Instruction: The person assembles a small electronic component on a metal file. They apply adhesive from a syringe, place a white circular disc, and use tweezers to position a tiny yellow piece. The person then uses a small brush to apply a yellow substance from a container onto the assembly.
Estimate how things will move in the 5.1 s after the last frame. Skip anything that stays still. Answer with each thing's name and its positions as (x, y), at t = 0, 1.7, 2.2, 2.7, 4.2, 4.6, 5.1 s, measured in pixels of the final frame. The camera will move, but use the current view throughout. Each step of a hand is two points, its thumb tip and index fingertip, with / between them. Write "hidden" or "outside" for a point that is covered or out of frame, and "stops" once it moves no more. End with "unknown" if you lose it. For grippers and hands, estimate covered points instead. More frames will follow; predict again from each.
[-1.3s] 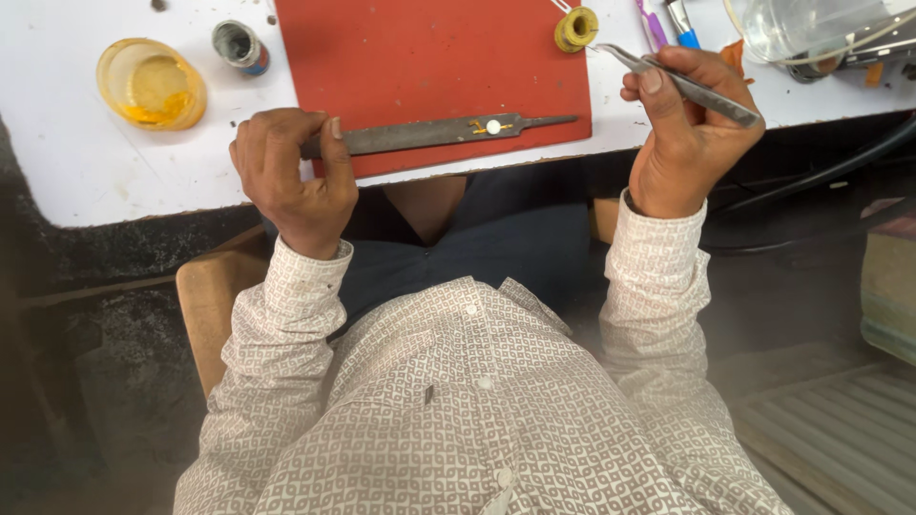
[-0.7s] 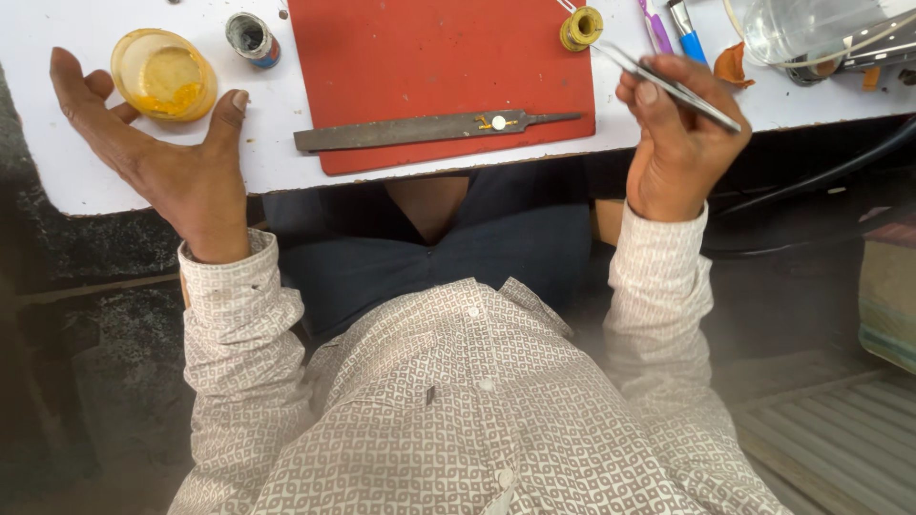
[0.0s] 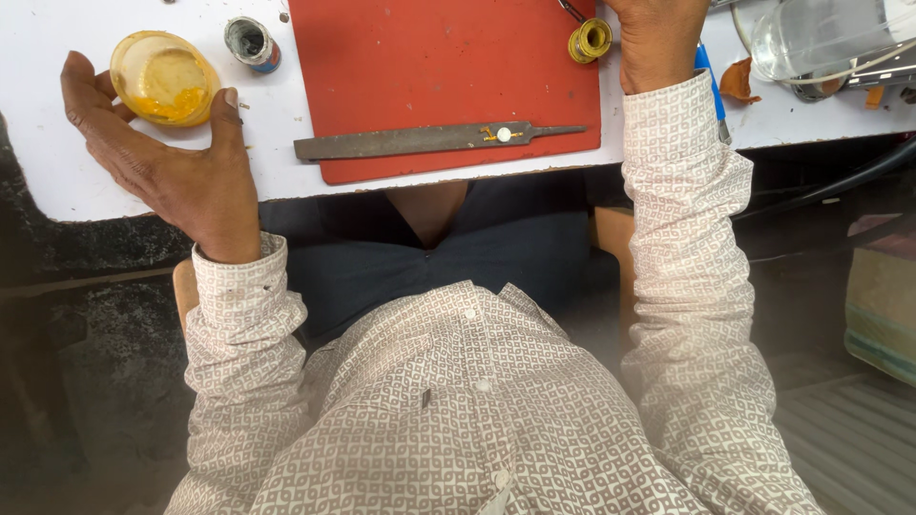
curved metal tweezers: (571, 10) (568, 6) (595, 161) (586, 165) stops
left hand: (233, 122)/(86, 77) (237, 113)/(88, 73) (230, 117)/(82, 76) (221, 113)/(83, 84) (204, 138)/(94, 84) stops
right hand: outside outside (568, 158)/(588, 144) (562, 162)/(579, 149) stops

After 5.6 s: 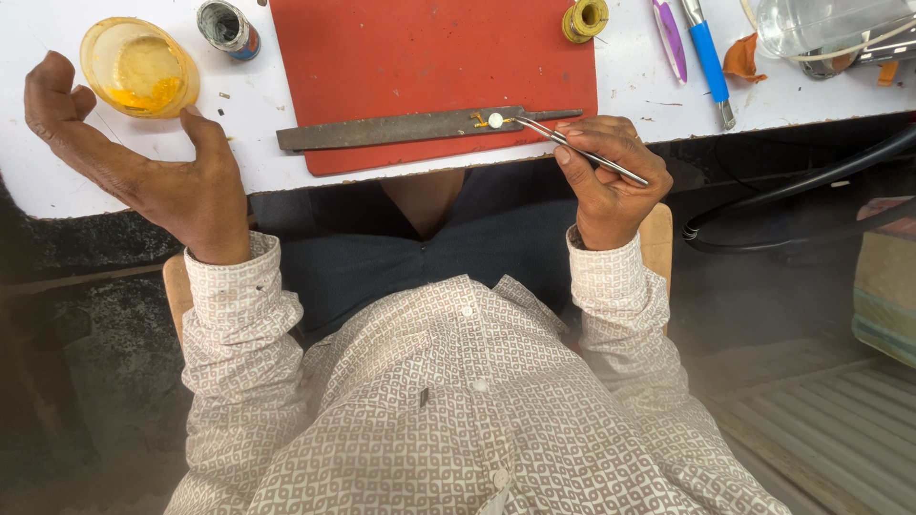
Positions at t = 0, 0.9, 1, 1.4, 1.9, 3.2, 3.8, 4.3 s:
left hand: (188, 130)/(62, 70) (472, 116)/(462, 114) (465, 119)/(450, 116) (457, 163)/(444, 164) (456, 206)/(448, 202) (478, 128)/(472, 123) (489, 110)/(484, 107) (499, 116)/(482, 109)

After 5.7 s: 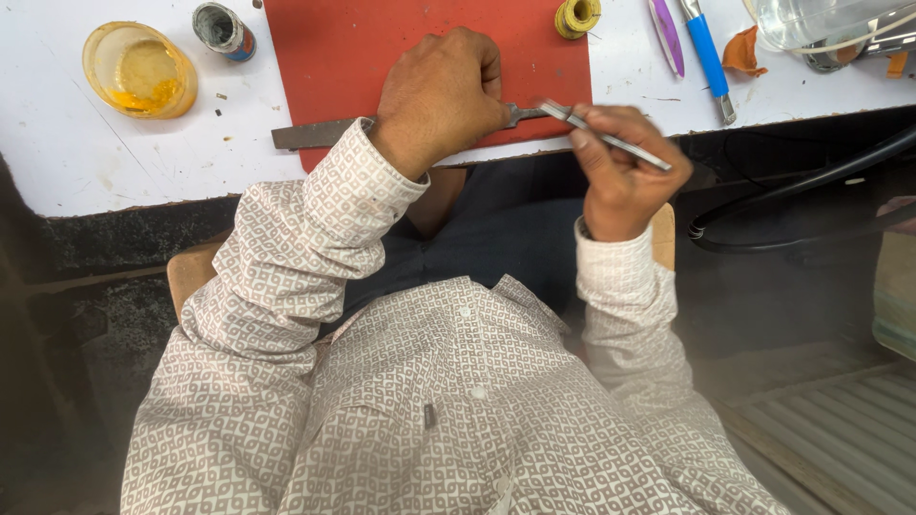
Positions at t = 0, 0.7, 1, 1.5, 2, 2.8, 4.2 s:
curved metal tweezers: (604, 136) hidden hidden hidden hidden (635, 140) (606, 161)
clear plastic cup with yellow paste: (140, 70) (140, 70) (140, 70) (140, 70) (140, 70) (140, 70) (168, 73)
left hand: (503, 116)/(482, 105) (504, 117)/(483, 104) (503, 117)/(485, 105) (502, 114)/(488, 102) (505, 114)/(487, 104) (496, 106)/(480, 95) (258, 100)/(102, 55)
right hand: (575, 128)/(594, 114) outside outside outside unknown

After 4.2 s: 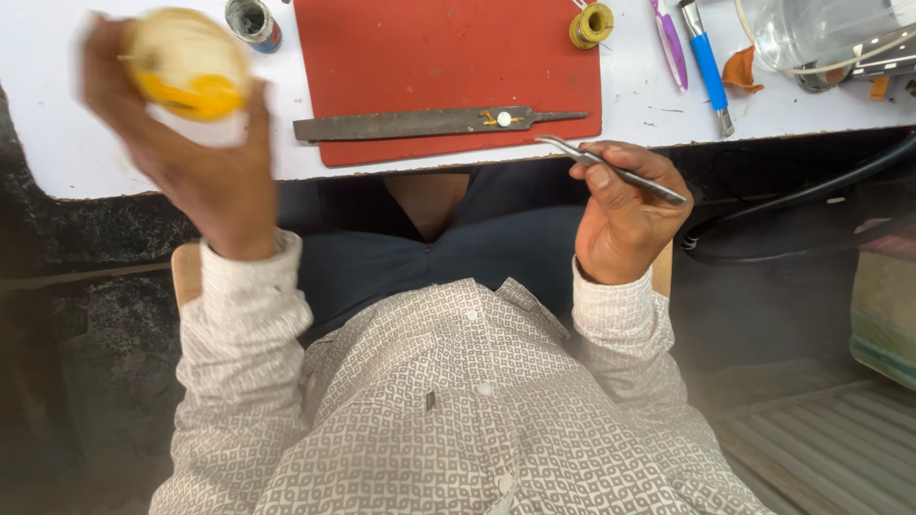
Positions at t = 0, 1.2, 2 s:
curved metal tweezers: (613, 169) (593, 126) (715, 153)
clear plastic cup with yellow paste: (188, 66) (355, 94) (146, 63)
left hand: (272, 97)/(126, 43) (389, 125)/(303, 64) (209, 101)/(78, 41)
right hand: (593, 166)/(614, 152) (574, 132)/(583, 108) (717, 150)/(727, 129)

